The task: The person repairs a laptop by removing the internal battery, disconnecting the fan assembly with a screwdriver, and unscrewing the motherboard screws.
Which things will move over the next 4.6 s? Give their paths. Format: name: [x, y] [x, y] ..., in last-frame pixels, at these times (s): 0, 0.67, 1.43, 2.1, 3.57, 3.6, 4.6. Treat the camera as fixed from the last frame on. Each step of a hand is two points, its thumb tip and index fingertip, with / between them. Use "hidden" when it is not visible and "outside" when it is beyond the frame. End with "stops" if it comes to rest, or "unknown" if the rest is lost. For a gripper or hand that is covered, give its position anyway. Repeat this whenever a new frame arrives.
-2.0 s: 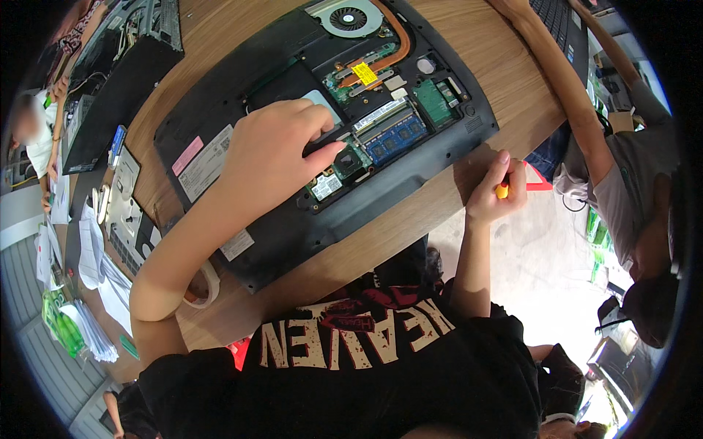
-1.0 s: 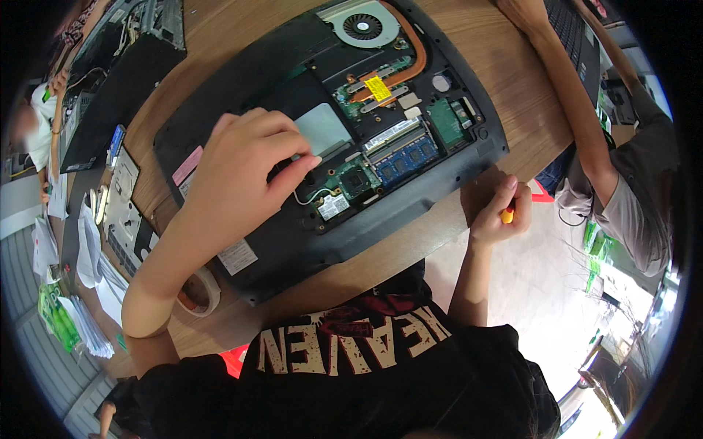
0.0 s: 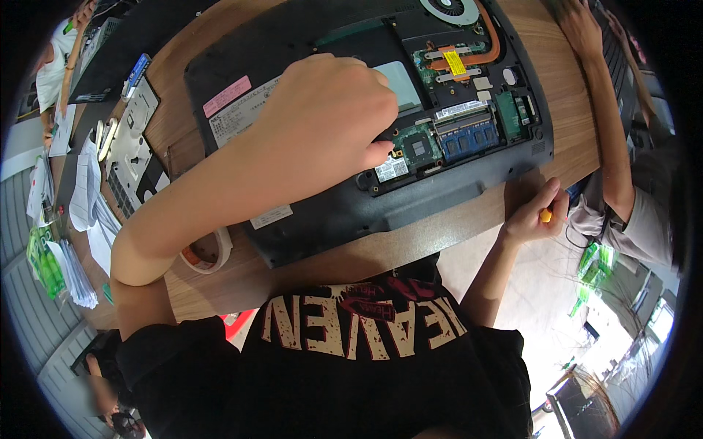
yellow and red screwdriver: [545, 215] [553, 223] [425, 161] [493, 137] [471, 222] [471, 222] [573, 187]
left hand: [380, 145]/[355, 129] [292, 169]/[291, 96] [299, 194]/[297, 104] [304, 193]/[294, 107] [297, 205]/[294, 99] [297, 205]/[294, 100] [299, 282]/[296, 270]
right hand: [556, 179]/[539, 193] [540, 171]/[540, 179] [415, 138]/[402, 127] [447, 142]/[453, 115] [464, 237]/[486, 229] [463, 236]/[484, 230] [633, 240]/[594, 188]

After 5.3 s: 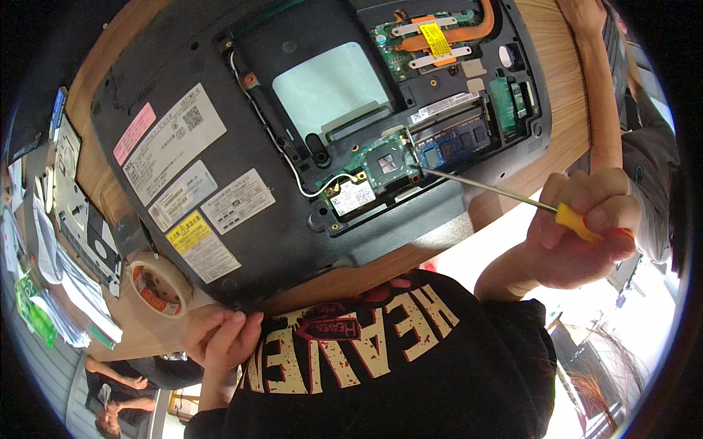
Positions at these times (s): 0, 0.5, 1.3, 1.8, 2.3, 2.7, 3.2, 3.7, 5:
yellow and red screwdriver: [561, 214] [519, 236] [578, 193] [586, 176] [594, 164] [601, 158] [628, 98] [600, 78] [539, 141]
left hand: [254, 312]/[240, 317] [247, 304]/[211, 312] [241, 301]/[204, 297] [231, 313]/[170, 290] [230, 313]/[174, 288] [231, 315]/[179, 288] [237, 312]/[191, 294] [239, 311]/[195, 292] [232, 303]/[195, 293]
right hand: [632, 273]/[585, 218] [593, 303]/[554, 239] [631, 232]/[606, 193] [626, 202]/[621, 184] [630, 191]/[628, 171] [638, 187]/[635, 162] unknown

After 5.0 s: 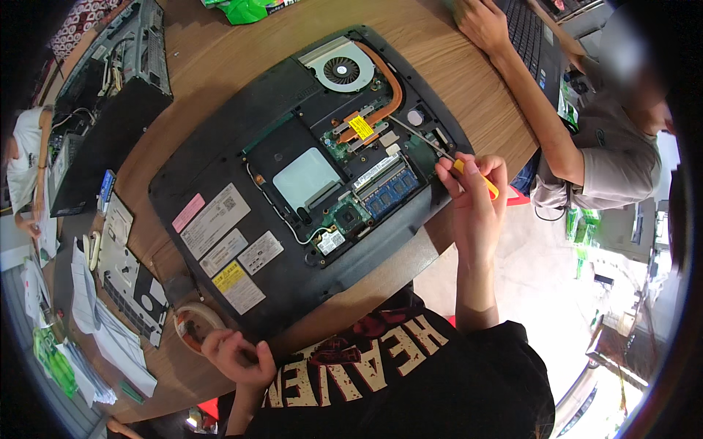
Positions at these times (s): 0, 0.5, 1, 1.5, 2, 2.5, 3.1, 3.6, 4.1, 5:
yellow and red screwdriver: [458, 166] [449, 161] [484, 185] [488, 169] stops
silver laptop cooling fan: [341, 70] [341, 70] [341, 70] [331, 65] [343, 67] [357, 70] [344, 71] [348, 55] [356, 45] [341, 72]
left hand: [260, 343]/[230, 331] [324, 180]/[326, 164] [394, 85]/[386, 50] [391, 91]/[379, 62] [352, 72]/[352, 48] [361, 76]/[364, 58] [343, 91]/[356, 51] [351, 28]/[368, 18] [367, 19]/[381, 14] [335, 46]/[352, 39]
right hand: [473, 162]/[481, 166] [468, 158]/[473, 163] [492, 180]/[497, 188] [499, 168]/[503, 176] stops

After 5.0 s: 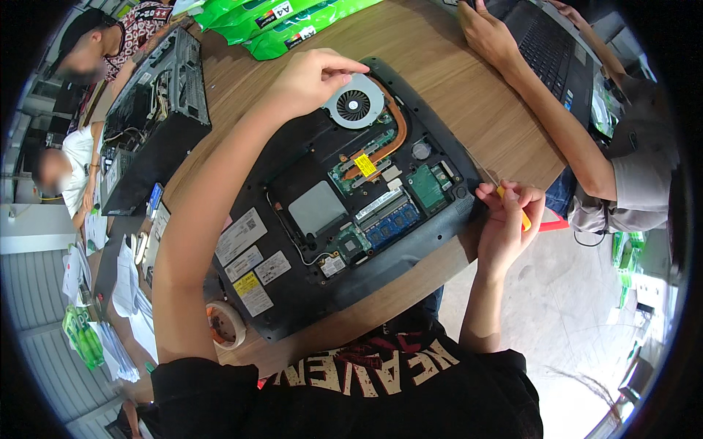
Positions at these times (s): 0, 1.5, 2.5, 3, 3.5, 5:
yellow and red screwdriver: [501, 191] [506, 193] [522, 231] [510, 214] [527, 186] [472, 168]
left hand: [348, 78]/[364, 69] [355, 121]/[352, 91] [359, 165]/[360, 84] [352, 170]/[360, 84] [343, 174]/[359, 86] [351, 178]/[346, 88]
right hand: [513, 190]/[517, 197] [518, 193]/[525, 199] [512, 229]/[533, 227] [516, 202]/[546, 210] [600, 201]/[559, 162] [549, 115]/[540, 164]

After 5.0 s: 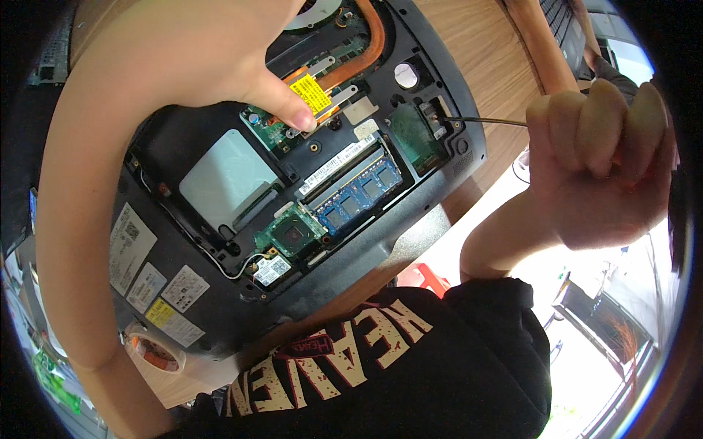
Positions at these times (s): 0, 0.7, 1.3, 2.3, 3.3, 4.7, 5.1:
yellow and red screwdriver: [522, 124] [544, 109] [573, 108] [575, 116] [575, 135] [556, 195] [536, 204]
left hand: [283, 109]/outside [308, 119]/outside [300, 101]/outside [300, 89]/outside [524, 131]/[518, 112] [303, 297]/[290, 254] [296, 292]/[293, 257]

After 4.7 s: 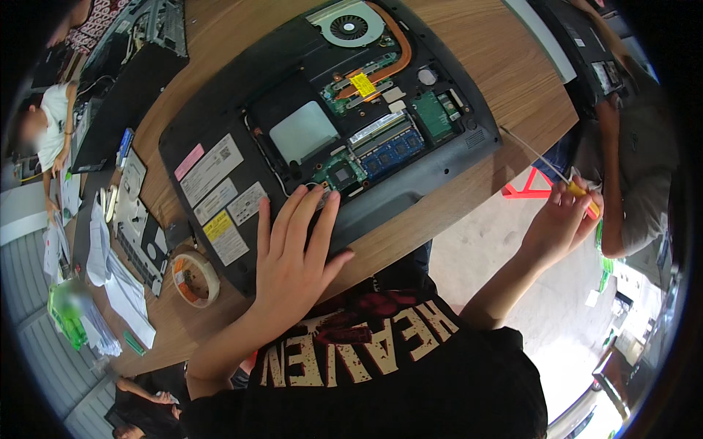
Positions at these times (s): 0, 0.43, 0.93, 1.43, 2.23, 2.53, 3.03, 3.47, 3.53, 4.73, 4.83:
yellow and red screwdriver: [573, 188] [559, 203] [545, 190] [542, 140] [538, 152] [529, 169] [430, 225] [422, 185] [424, 183] [487, 196] [487, 193]
metal drive bracket with black flap: [178, 232] [178, 232] [178, 232] [178, 232] [144, 240] [164, 210] [319, 196] [335, 206] [355, 251] [259, 123] [269, 114]
left hand: [338, 254]/[334, 200] [333, 246]/[335, 198] [323, 268]/[307, 227] [188, 277]/[157, 264] [144, 265]/[145, 257] [160, 252]/[168, 238] [290, 250]/[307, 235] [286, 276]/[301, 254] [288, 281]/[300, 254] [241, 177]/[233, 153] [251, 173]/[245, 152]
right hand: [588, 204]/[591, 190] [573, 212]/[571, 200] [565, 184]/[553, 162] [563, 132]/[552, 123] [556, 145]/[547, 132] [549, 159]/[546, 143] [405, 218]/[389, 199] [376, 175]/[370, 166] [370, 181]/[361, 169] [472, 181]/[462, 174] [471, 180]/[461, 174]

